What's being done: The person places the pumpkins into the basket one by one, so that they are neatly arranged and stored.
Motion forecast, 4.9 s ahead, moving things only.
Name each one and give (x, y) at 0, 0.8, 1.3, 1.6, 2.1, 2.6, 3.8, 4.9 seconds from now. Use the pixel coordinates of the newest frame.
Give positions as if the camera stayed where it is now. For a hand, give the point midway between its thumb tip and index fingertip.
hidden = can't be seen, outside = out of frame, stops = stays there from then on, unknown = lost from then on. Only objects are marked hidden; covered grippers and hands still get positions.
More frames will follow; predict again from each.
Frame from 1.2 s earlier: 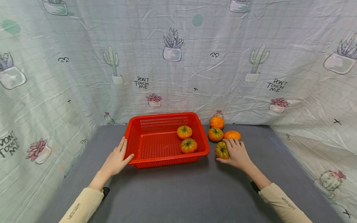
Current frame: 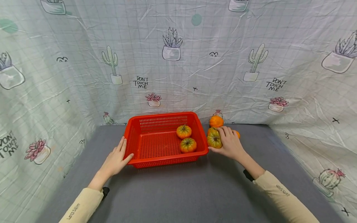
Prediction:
small orange-green pumpkin: (214, 139) (205, 133) (198, 126) (192, 124) (183, 119) (174, 115) (170, 121) (170, 128)
right hand: (212, 140) (202, 133) (194, 126) (188, 123) (179, 120) (170, 115) (166, 120) (167, 128)

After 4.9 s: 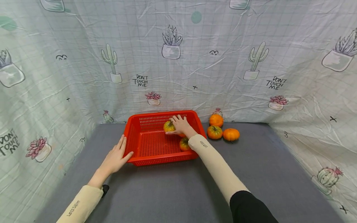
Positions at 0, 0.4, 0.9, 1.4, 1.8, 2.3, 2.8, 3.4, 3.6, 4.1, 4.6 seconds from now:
right hand: (166, 126) (165, 126) (166, 127) (163, 133) (164, 132) (164, 129) (169, 123) (181, 129) (187, 131) (201, 136) (214, 141)

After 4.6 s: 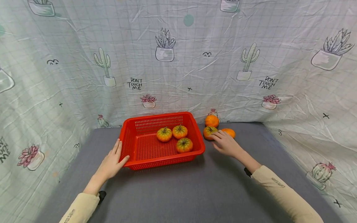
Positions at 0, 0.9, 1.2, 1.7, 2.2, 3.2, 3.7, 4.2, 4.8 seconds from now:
right hand: (209, 141) (227, 141) (227, 137) (226, 135) (226, 137) (232, 134) (233, 135) (232, 136) (227, 137)

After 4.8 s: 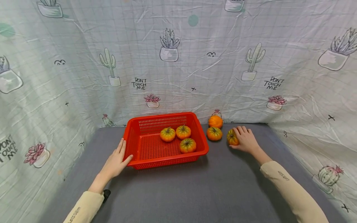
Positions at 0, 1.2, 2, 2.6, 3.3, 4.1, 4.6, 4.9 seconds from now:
small orange-green pumpkin: (233, 138) (212, 133) (196, 137) (181, 137) (174, 131) (165, 126) (165, 132) (165, 135)
left hand: (127, 148) (130, 139) stops
right hand: (231, 138) (211, 134) (194, 136) (180, 138) (171, 132) (162, 127) (161, 133) (161, 135)

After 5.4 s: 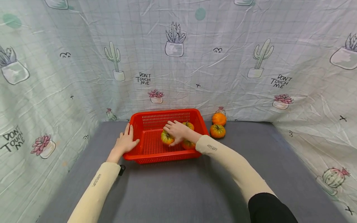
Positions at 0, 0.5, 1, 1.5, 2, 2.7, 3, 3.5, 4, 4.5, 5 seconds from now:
small orange-green pumpkin: (168, 137) (169, 139) (172, 141) stops
right hand: (165, 137) (166, 139) (168, 140) (169, 140) (170, 136) (178, 133) (188, 133) (203, 134) (212, 131) (219, 130) (220, 128)

